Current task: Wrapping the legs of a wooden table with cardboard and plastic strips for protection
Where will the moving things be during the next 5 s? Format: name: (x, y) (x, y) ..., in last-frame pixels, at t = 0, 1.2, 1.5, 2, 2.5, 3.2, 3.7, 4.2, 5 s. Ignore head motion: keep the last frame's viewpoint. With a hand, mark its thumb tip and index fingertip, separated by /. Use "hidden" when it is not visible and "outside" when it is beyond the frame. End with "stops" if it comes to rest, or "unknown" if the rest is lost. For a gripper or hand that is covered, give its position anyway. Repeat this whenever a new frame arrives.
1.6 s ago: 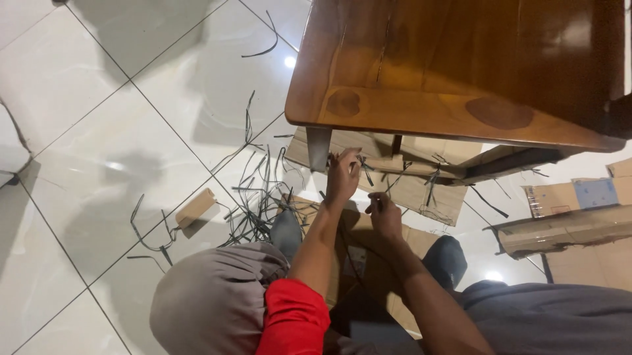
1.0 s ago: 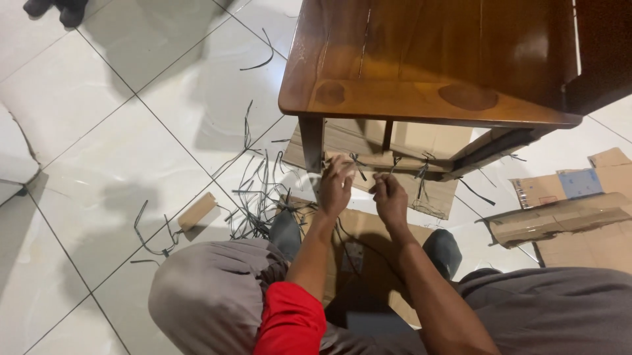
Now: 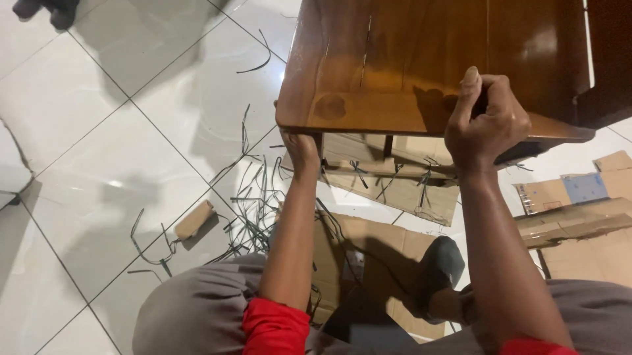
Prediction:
wooden table: (434, 67) (432, 45) (431, 53) (449, 60) (449, 67) (456, 75) stops
long folded cardboard sleeve: (573, 224) (573, 224) (573, 224) (573, 224) (573, 224) (573, 225) (565, 216) (547, 240) (455, 216)
left hand: (280, 112)/(299, 102) (338, 98)/(349, 84) (374, 134)/(381, 120) (403, 155)/(408, 142) (398, 199)/(381, 191) (439, 240)/(439, 239) (450, 244)/(449, 243) (481, 226)/(474, 225) (473, 233)/(465, 215)
right hand: (479, 70)/(469, 89) (522, 7)/(509, 38) outside/(552, 35) outside/(621, 22) (511, 122)/(519, 108) (492, 230)/(503, 229) (519, 238)/(520, 238) (497, 251)/(503, 244) (441, 269)/(431, 264)

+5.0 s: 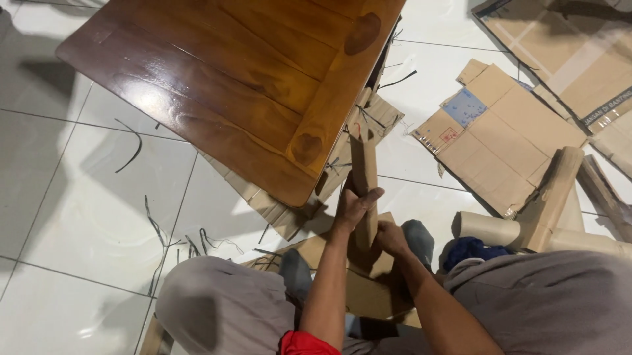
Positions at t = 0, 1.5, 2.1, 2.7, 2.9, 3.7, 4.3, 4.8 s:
long folded cardboard sleeve: (364, 182) (291, 197) (283, 200) (288, 204) (287, 205) (290, 200) (277, 191) (275, 190)
left hand: (379, 194)/(369, 180) (320, 207)/(272, 191) (301, 199)/(262, 177) (266, 185)/(281, 173) (305, 195)/(284, 181) (272, 180)/(285, 174) (303, 198)/(292, 184) (294, 185)/(278, 170)
right hand: (378, 234)/(371, 233) (319, 175)/(307, 181) (305, 183)/(303, 174) (285, 202)/(295, 177) (279, 205)/(290, 179) (268, 199)/(280, 193) (279, 208)/(279, 179) (277, 205)/(280, 177)

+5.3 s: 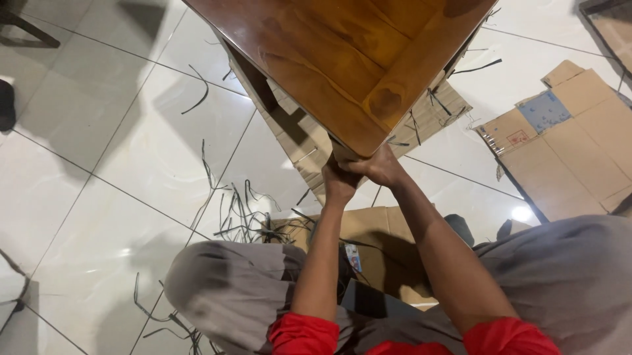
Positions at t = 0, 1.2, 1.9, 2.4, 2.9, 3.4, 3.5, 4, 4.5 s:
long folded cardboard sleeve: (344, 155) (345, 152) (344, 162) (345, 166) (338, 168) stops
black plastic strip: hidden hidden hidden hidden hidden (324, 223) (324, 223) (328, 213) (336, 197)
left hand: (361, 157)/(351, 142) (358, 159)/(350, 152) (355, 171)/(343, 158) (354, 181)/(341, 158) (346, 207)/(325, 188) (302, 205)/(298, 199) (296, 207)/(294, 202) (309, 200)/(314, 204) (316, 182)/(302, 183)
right hand: (342, 171)/(347, 141) (339, 166)/(339, 143) (331, 180)/(338, 165) (326, 188)/(351, 158) (350, 204)/(380, 179) (347, 228)/(347, 226) (339, 233)/(344, 227) (328, 208)/(329, 208) (349, 205)/(350, 206)

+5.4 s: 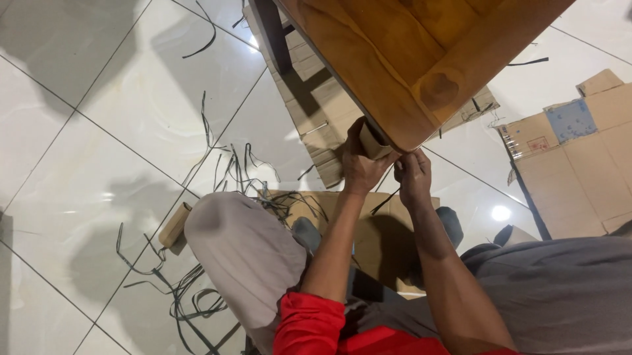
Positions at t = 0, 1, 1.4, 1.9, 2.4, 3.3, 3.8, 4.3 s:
black plastic strip: (389, 177) (391, 174) (392, 178) hidden hidden (405, 179) (401, 185) (419, 176)
left hand: (411, 147)/(373, 121) (417, 139)/(383, 116) (409, 136)/(380, 118) (407, 136)/(375, 110) (406, 140)/(374, 108) (410, 140)/(386, 128) stops
right hand: (404, 155)/(398, 148) (405, 144)/(407, 134) (412, 145)/(416, 134) (375, 171)/(386, 149) (367, 163)/(382, 150) (453, 127)/(449, 112) (407, 140)/(401, 147) (383, 152)/(389, 141)

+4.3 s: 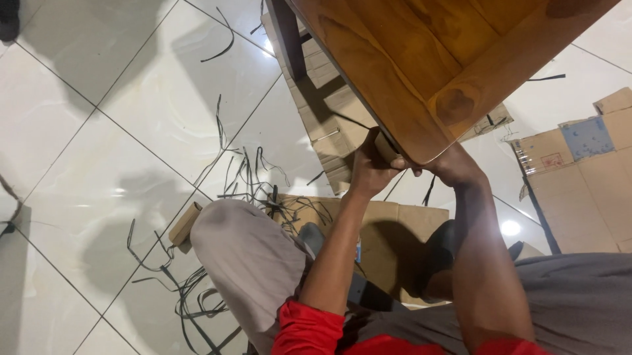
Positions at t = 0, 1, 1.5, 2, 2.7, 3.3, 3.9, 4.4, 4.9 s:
long folded cardboard sleeve: (386, 149) (385, 147) (384, 143) (371, 155) stops
black plastic strip: (430, 188) (407, 193) (393, 174) (392, 173) (391, 179) (379, 186) (387, 193) (387, 183) (391, 184)
left hand: (415, 158)/(396, 142) (377, 150)/(378, 142) (384, 161)/(383, 155) (388, 165)/(386, 164) (394, 187)/(387, 185) (376, 196)/(378, 196) (379, 198)/(380, 193) (375, 187)/(379, 187) (389, 186)/(389, 189)
right hand: (394, 163)/(400, 152) (390, 160)/(404, 143) (391, 155)/(421, 145) (399, 171)/(396, 167) (373, 206)/(371, 213) (382, 180)/(383, 180) (391, 179)/(388, 185) (394, 198)/(392, 190) (399, 209)/(394, 199)

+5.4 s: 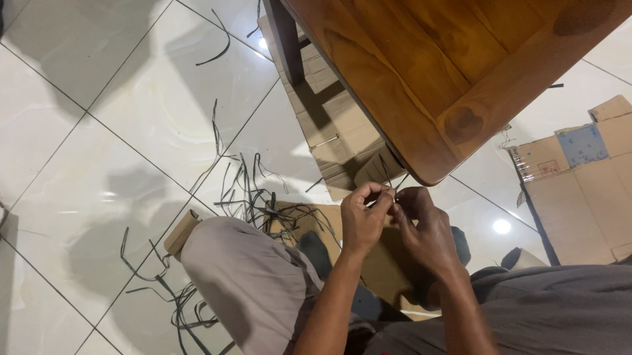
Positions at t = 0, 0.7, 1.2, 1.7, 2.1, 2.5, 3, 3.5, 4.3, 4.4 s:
black plastic strip: (394, 189) (393, 185) (392, 186) (390, 181) (389, 182) (389, 186) (399, 175) (406, 179) (401, 174) (403, 173)
left hand: (396, 194)/(398, 195) (388, 187)/(387, 192) (382, 179)/(386, 182) (382, 179)/(393, 188) (388, 193)/(393, 185) (381, 187)/(383, 199) (364, 165)/(364, 179) (368, 168)/(382, 179) (366, 149)/(372, 169) (368, 148)/(373, 168)
right hand: (394, 207)/(397, 199) (403, 205)/(395, 186) (398, 189)/(397, 190) (398, 192)/(397, 196) (394, 192)/(397, 200) (397, 197)/(395, 198) (422, 176)/(423, 180) (423, 192)/(424, 201) (443, 164)/(437, 186) (447, 158)/(446, 173)

